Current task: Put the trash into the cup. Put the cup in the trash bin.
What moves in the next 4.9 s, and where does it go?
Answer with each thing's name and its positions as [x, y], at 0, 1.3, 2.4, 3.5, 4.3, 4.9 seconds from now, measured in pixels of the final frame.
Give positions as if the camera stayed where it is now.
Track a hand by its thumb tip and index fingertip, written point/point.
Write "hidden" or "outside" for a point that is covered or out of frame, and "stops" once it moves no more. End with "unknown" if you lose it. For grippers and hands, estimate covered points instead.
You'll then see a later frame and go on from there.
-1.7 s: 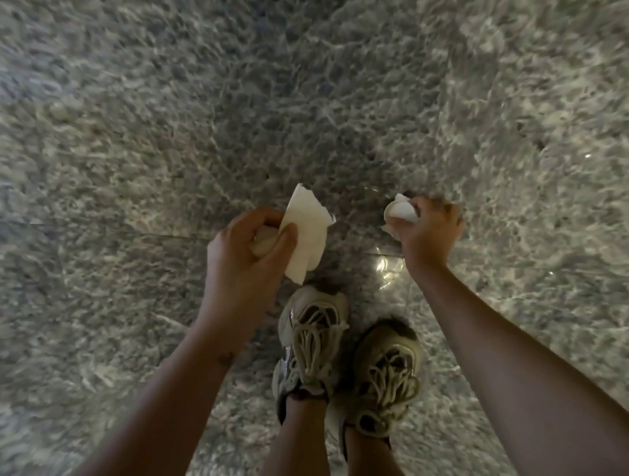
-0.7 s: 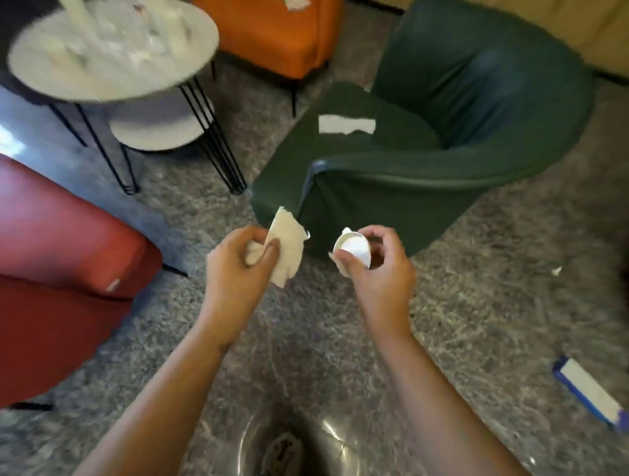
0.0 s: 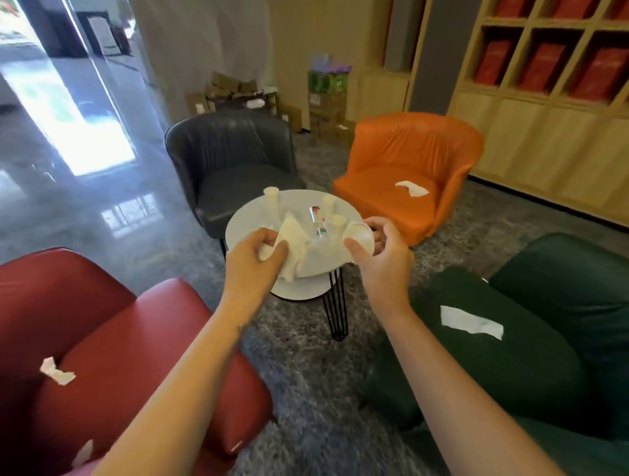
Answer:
large folded white napkin: [290, 246] [323, 205] [327, 206] [292, 236] [290, 243] [290, 243]
small curled white paper: [359, 238] [336, 208] [336, 210] hidden hidden hidden
folded white tissue piece: hidden hidden [344, 201] [336, 217] stops
twisted white tissue: hidden [310, 239] [310, 239] [310, 239] [298, 221] [272, 223]
small crumpled white tissue: hidden [293, 231] [293, 231] [293, 231] [293, 231] [273, 232]
left hand: [282, 242]/[283, 245] [320, 203]/[320, 204] [323, 199]/[324, 204] [290, 231]/[289, 231] [281, 213]/[276, 211] [271, 234]/[255, 223]
right hand: [345, 236]/[361, 222] [330, 214]/[336, 213] [344, 199]/[346, 198] [305, 229]/[305, 221] [298, 224]/[295, 220] [272, 229]/[273, 227]

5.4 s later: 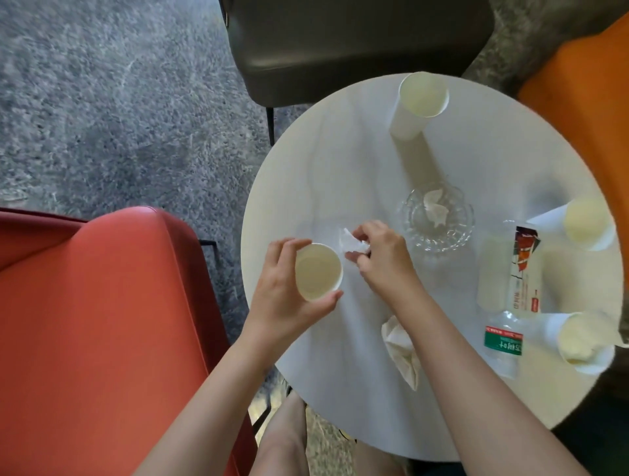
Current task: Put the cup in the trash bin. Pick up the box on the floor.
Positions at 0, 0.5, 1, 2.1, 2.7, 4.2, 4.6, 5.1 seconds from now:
white paper cup: [317, 272] [334, 240] [334, 242] [336, 240] [336, 236] [436, 74] [495, 96] [614, 141]
white paper cup: [420, 103] [420, 103] [420, 103] [420, 103] [420, 103] [447, 111] [510, 118] [624, 173]
twisted white tissue: [352, 242] [332, 248] [336, 245] [346, 242] hidden hidden hidden hidden
small crumpled white tissue: [351, 241] [331, 250] [334, 246] hidden hidden hidden hidden hidden
crumpled white tissue ball: [358, 246] [384, 241] [373, 246] [346, 243] hidden hidden hidden hidden
crumpled white tissue scrap: [434, 207] [434, 207] [434, 207] [422, 190] [329, 250] [430, 85] hidden hidden
left hand: [338, 291]/[310, 243] [355, 261]/[323, 200] [356, 253]/[338, 215] [338, 241]/[342, 237] [325, 251]/[327, 211] [453, 103]/[453, 39] [508, 122]/[520, 67] [628, 164]/outside
right hand: [351, 249]/[353, 236] [373, 213]/[381, 197] [384, 251]/[383, 253] [421, 203]/[425, 199] [333, 248]/[332, 242] [405, 101]/[449, 86] [483, 131]/[559, 99] [544, 227]/[619, 224]

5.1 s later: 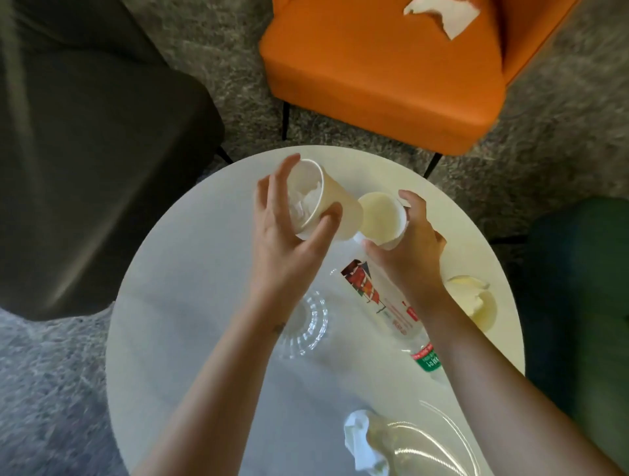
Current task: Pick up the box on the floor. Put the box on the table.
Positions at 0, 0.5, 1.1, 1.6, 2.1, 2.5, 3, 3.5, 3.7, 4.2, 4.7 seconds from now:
folded white tissue piece: [469, 296] [469, 296] [465, 299] [464, 302] [477, 307] [488, 291] hidden hidden hidden hidden hidden
white paper cup: [310, 199] [381, 204] [401, 237] [418, 259] [429, 269] [461, 257] [521, 282] [510, 289] [505, 287] [485, 283] [485, 283]
white paper cup: [341, 213] [430, 212] [453, 252] hidden hidden hidden hidden hidden hidden hidden hidden
white paper cup: [380, 220] [418, 232] [433, 255] hidden hidden hidden hidden hidden hidden hidden hidden
white paper cup: [472, 304] [472, 304] [461, 304] [463, 304] [471, 311] [483, 293] [486, 308] [500, 316] [500, 314] [492, 322] hidden
left hand: [335, 207]/[305, 157] [414, 224]/[378, 160] [428, 251]/[397, 194] [445, 275]/[416, 223] [445, 287]/[426, 223] [497, 278]/[446, 223] [549, 314]/[505, 248] [518, 321]/[507, 257] [522, 315]/[502, 255] [535, 336]/[513, 241] outside
right hand: [361, 239]/[398, 191] [360, 237]/[397, 186] [460, 320]/[465, 274] [464, 343]/[464, 284] [473, 350]/[475, 277] [475, 322]/[495, 266] [469, 318]/[486, 264] [492, 307]/[493, 259] [480, 314]/[499, 258] [478, 331]/[508, 269] outside

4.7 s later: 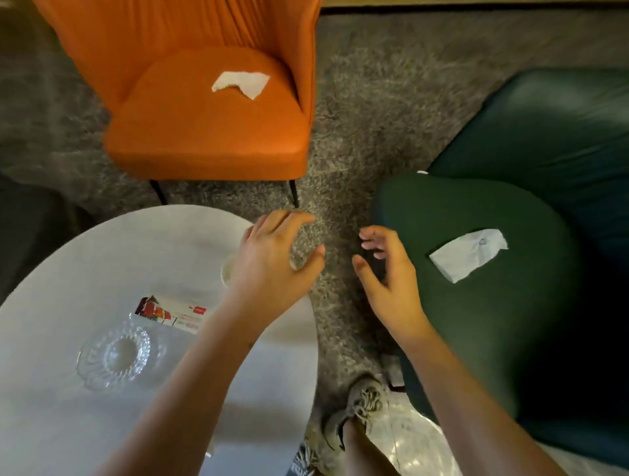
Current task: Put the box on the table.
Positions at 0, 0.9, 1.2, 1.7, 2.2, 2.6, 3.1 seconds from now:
white napkin with printed logo: [469, 253] [469, 253] [469, 253] [451, 218] [374, 84] outside outside
left hand: [320, 246]/[312, 219] [469, 260]/[465, 240] [453, 263]/[449, 243] [463, 200]/[462, 196] [393, 67]/[380, 50] outside outside
right hand: [354, 255]/[357, 234] [483, 259]/[506, 241] [452, 262]/[486, 233] [453, 217]/[455, 207] [446, 72]/[448, 57] outside outside

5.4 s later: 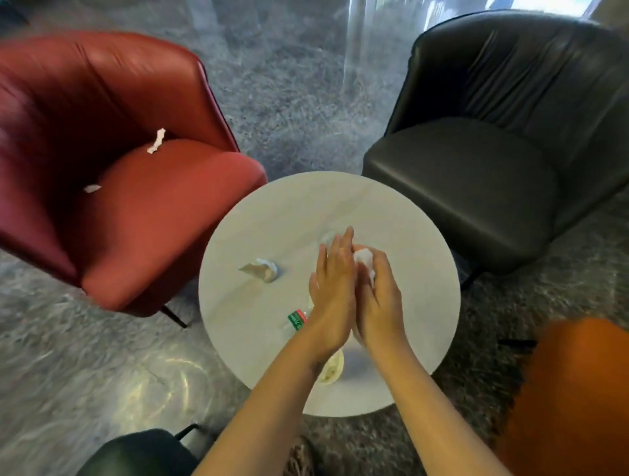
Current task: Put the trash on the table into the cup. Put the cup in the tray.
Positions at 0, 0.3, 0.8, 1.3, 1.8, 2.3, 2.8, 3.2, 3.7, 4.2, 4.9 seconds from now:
white napkin with printed logo: [364, 261] [320, 262] [207, 186] [86, 148] [86, 108] [152, 144] [153, 153] [144, 148] [122, 141] [70, 102] [160, 207]
torn white tissue sheet: [364, 261] [330, 263] [225, 192] [117, 164] [112, 125] [165, 153] [166, 162] [160, 160] [146, 162] [112, 129] [216, 242]
narrow white paper strip: [156, 141] [156, 141] [156, 141] [156, 141] [156, 141] [156, 141] [160, 138] [141, 149] [126, 144] hidden hidden
tiny white paper scrap: [91, 187] [91, 187] [91, 187] [91, 187] [91, 187] [91, 187] [98, 187] [105, 173] [109, 140] hidden hidden
left hand: [343, 247]/[350, 227] [251, 241]/[290, 238] [70, 190]/[121, 199] outside/[13, 131] [14, 116]/[22, 117] [105, 177]/[93, 170] [99, 189]/[98, 185] [108, 172]/[111, 173] [118, 141]/[122, 136] [55, 87]/[64, 85] [180, 197]/[174, 207]
right hand: [356, 256]/[336, 255] [303, 240]/[306, 273] [190, 178]/[206, 205] [77, 142]/[81, 150] [81, 115]/[76, 98] [150, 149]/[146, 137] [150, 154]/[151, 149] [144, 150]/[139, 146] [121, 146]/[114, 134] [59, 96]/[75, 93] [163, 190]/[173, 185]

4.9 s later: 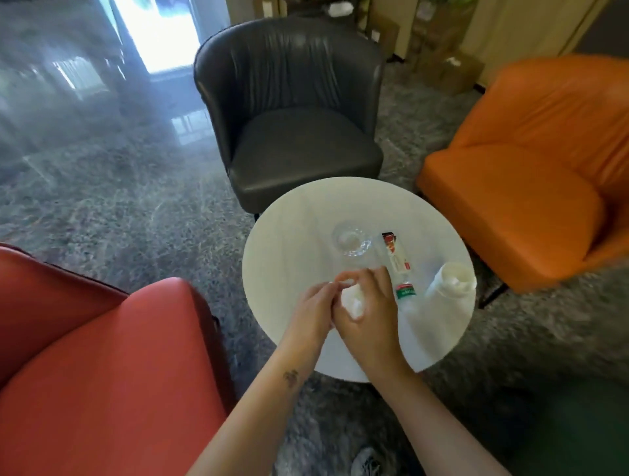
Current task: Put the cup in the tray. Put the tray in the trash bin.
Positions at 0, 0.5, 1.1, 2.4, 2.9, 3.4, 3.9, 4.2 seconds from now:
large folded white napkin: [342, 305] [342, 305] [341, 284] [511, 287] [480, 301] [488, 297] [484, 294] [478, 300]
clear plastic bottle with label: [398, 261] [398, 261] [398, 261] [398, 261] [403, 254] [413, 233] [419, 230] [400, 288]
white napkin with printed logo: [352, 300] [382, 299] [334, 305] [490, 304] [472, 316] [483, 312] [480, 310] [475, 315]
torn white tissue sheet: [352, 300] [382, 299] [334, 305] [490, 304] [472, 316] [483, 312] [480, 310] [475, 315]
left hand: [336, 285]/[354, 289] [330, 267]/[337, 271] [300, 262]/[307, 264] [416, 295]/[418, 280] [424, 302]/[422, 287] [416, 261]/[417, 238] [445, 228]/[435, 208] [438, 261]/[432, 247]
right hand: [326, 294]/[336, 276] [367, 289]/[376, 287] [327, 313]/[338, 288] [472, 300]/[476, 287] [455, 310]/[481, 285] [462, 308]/[490, 282] [459, 308]/[482, 279] [457, 314]/[471, 285]

